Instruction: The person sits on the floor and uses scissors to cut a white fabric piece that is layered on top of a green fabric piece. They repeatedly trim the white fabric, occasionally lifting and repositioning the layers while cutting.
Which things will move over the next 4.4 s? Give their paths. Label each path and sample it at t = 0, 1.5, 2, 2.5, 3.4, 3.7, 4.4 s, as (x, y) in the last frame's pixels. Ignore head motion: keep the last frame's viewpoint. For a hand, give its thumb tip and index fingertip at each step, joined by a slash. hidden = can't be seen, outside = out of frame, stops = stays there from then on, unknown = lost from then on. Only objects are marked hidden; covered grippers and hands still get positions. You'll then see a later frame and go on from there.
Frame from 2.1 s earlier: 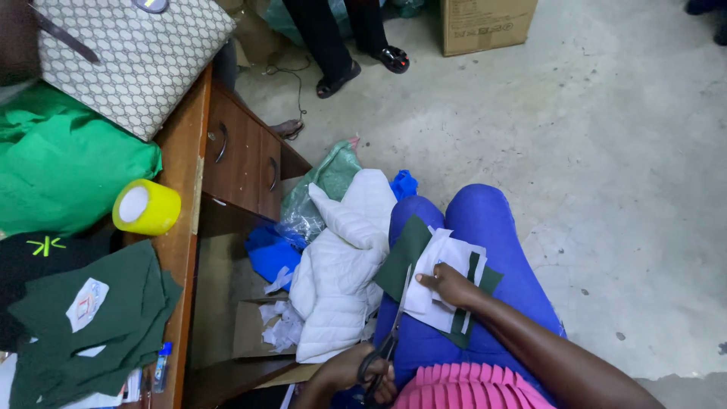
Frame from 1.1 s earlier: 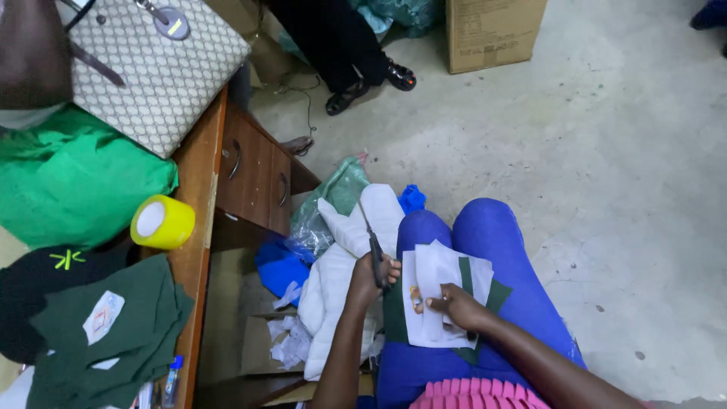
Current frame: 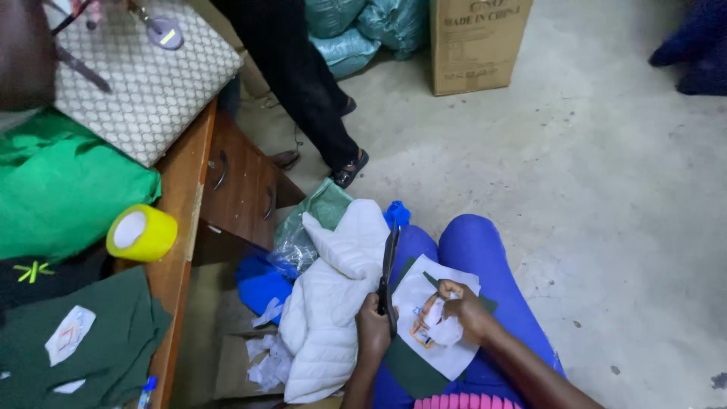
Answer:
black-handled scissors: (385, 284) (372, 396) (387, 361) (395, 343) (405, 262) (413, 259) (423, 304)
bunch of white fabric scraps: (445, 329) (432, 341) (438, 350) (440, 351) (444, 354) (455, 349) (434, 342)
left hand: (397, 309)/(386, 309) outside (381, 396)/outside (388, 381)/(395, 395) (403, 293)/(389, 284) (406, 284)/(405, 279) (414, 313)/(409, 313)
right hand: (444, 314)/(451, 298) (414, 300)/(424, 312) (413, 310)/(431, 319) (414, 314)/(433, 322) (431, 334)/(430, 340) (430, 320)/(443, 334) (436, 325)/(420, 318)

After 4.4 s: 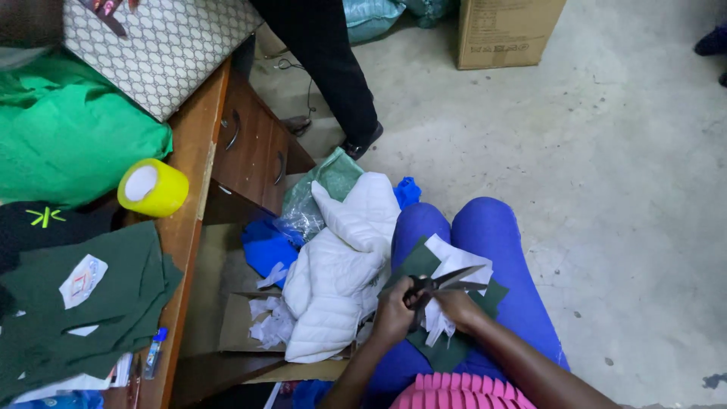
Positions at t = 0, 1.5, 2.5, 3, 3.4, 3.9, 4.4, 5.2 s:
black-handled scissors: (433, 285) (392, 329) (403, 301) (397, 226) (402, 216) (408, 252) (413, 269) (383, 345)
green fabric piece with white logo patch: (432, 309) (423, 281) (424, 279) (416, 292) (420, 286) (430, 289) stops
bunch of white fabric scraps: (437, 322) (439, 313) (441, 322) (445, 326) (462, 335) (451, 321) (444, 326) (448, 320)
left hand: (422, 293)/(418, 293) (384, 369)/(392, 378) (404, 335)/(401, 345) (399, 250)/(390, 249) (408, 247)/(401, 241) (394, 279)/(394, 275) (415, 296)/(411, 292) (366, 391)/(369, 397)
right hand: (441, 305)/(425, 298) (421, 277)/(444, 280) (417, 287)/(433, 294) (423, 290)/(418, 287) (438, 300)/(452, 309) (434, 296)/(432, 276) (420, 285)/(427, 297) (432, 282)/(433, 292)

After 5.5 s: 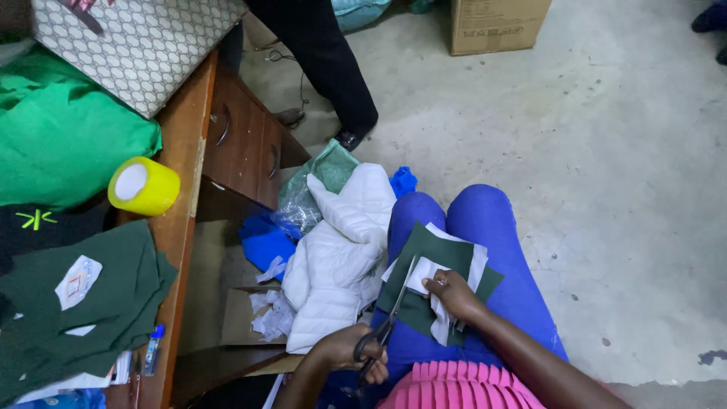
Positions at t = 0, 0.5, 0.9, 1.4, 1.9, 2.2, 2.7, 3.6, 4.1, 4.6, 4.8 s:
black-handled scissors: (391, 318) (399, 303) (373, 242) (249, 242) outside (255, 243) (409, 237) (416, 223) (386, 228) (385, 229) (371, 223)
green fabric piece with white logo patch: (425, 281) (422, 281) (421, 280) (309, 250) (75, 297) stops
green fabric piece with white logo patch: (479, 270) (479, 270) (479, 270) (433, 286) (424, 287) (419, 283) (434, 281) (438, 282) (417, 257) (417, 261) (419, 262)
bunch of white fabric scraps: (441, 319) (440, 325) (450, 315) (460, 298) (448, 298) (442, 298) (460, 305) (485, 321) (455, 306) (434, 296) (434, 295)
left hand: (384, 357)/(384, 365) (397, 336)/(397, 346) (391, 263)/(378, 256) (283, 263)/(273, 265) (57, 337)/(21, 356) (278, 259)/(266, 259) (405, 269)/(391, 256) (415, 254)/(409, 248) (395, 253)/(389, 247) (406, 256)/(401, 250) (396, 249)/(392, 246)
right hand: (423, 279)/(428, 296) (418, 287)/(429, 297) (436, 283)/(431, 282) (451, 268)/(457, 272) (439, 273)/(426, 266) (431, 264)/(424, 287) (451, 286)/(465, 278) (478, 267)/(480, 289) (430, 267)/(424, 265) (403, 266)/(408, 269) (408, 265)/(412, 269)

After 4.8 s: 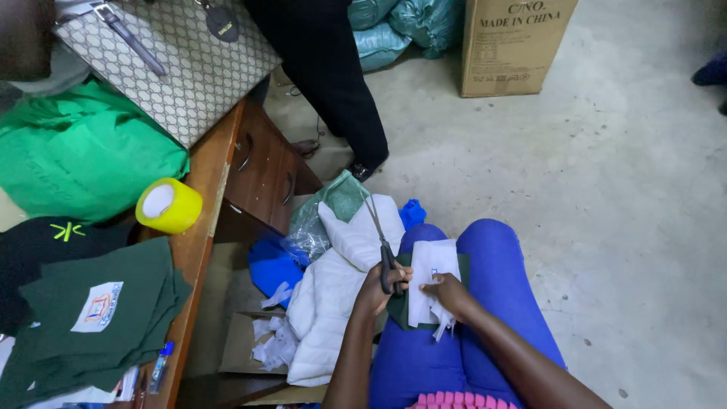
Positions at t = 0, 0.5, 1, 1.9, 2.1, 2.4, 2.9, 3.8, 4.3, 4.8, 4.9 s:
black-handled scissors: (384, 245) (391, 322) (396, 361) (414, 323) (415, 310) (416, 285) (377, 246) (371, 253) (408, 253) (411, 253) (398, 261)
green fabric piece with white logo patch: (431, 283) (428, 279) (427, 276) (426, 275) (428, 275) (427, 272) (429, 280) (425, 268) (439, 281) (433, 279) (432, 279)
bunch of white fabric scraps: (443, 322) (441, 315) (440, 315) (434, 319) (433, 323) (438, 319) (441, 331) (477, 328) (446, 346) (434, 325) (438, 319)
left hand: (407, 272)/(403, 269) (386, 361)/(393, 368) (386, 406)/outside (419, 359)/(421, 374) (423, 339)/(427, 348) (420, 310)/(426, 318) (397, 262)/(400, 266) (388, 260)/(384, 258) (410, 287)/(406, 284) (419, 279)/(413, 276) (415, 270)/(409, 271)
right hand: (418, 290)/(422, 294) (429, 272)/(433, 280) (428, 272)/(436, 282) (426, 274)/(430, 278) (425, 275)/(428, 276) (424, 277)/(432, 287) (428, 288)/(427, 278) (463, 307)/(467, 288) (421, 313)/(426, 305) (404, 293)/(421, 300) (417, 288)/(432, 294)

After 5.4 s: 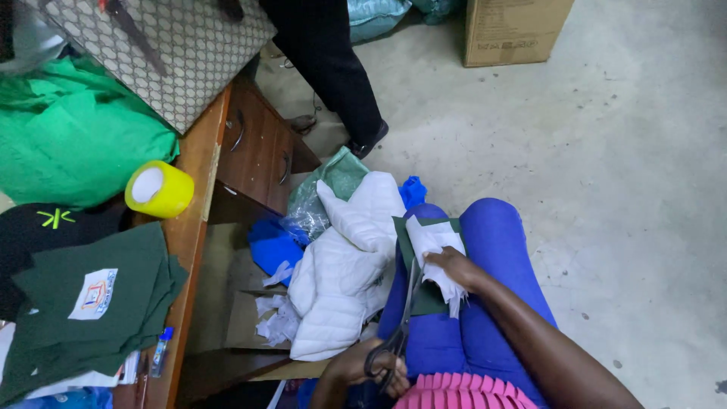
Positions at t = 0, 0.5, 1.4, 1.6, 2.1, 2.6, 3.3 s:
black-handled scissors: (404, 324) (415, 320) (420, 304) (419, 295) (415, 274) (380, 245) (420, 209)
bunch of white fabric scraps: (449, 287) (447, 282) (450, 287) (447, 289) (447, 289) (441, 294) (457, 263)
left hand: (400, 365)/(406, 375) (413, 359)/(416, 371) (426, 332)/(431, 344) (423, 324)/(433, 334) (417, 294)/(428, 307) (400, 256)/(402, 262) (417, 237)/(411, 232)
right hand: (424, 252)/(439, 247) (429, 250)/(433, 256) (427, 256)/(434, 268) (424, 260)/(432, 268) (424, 261)/(432, 266) (424, 273)/(427, 277) (461, 247)/(456, 234)

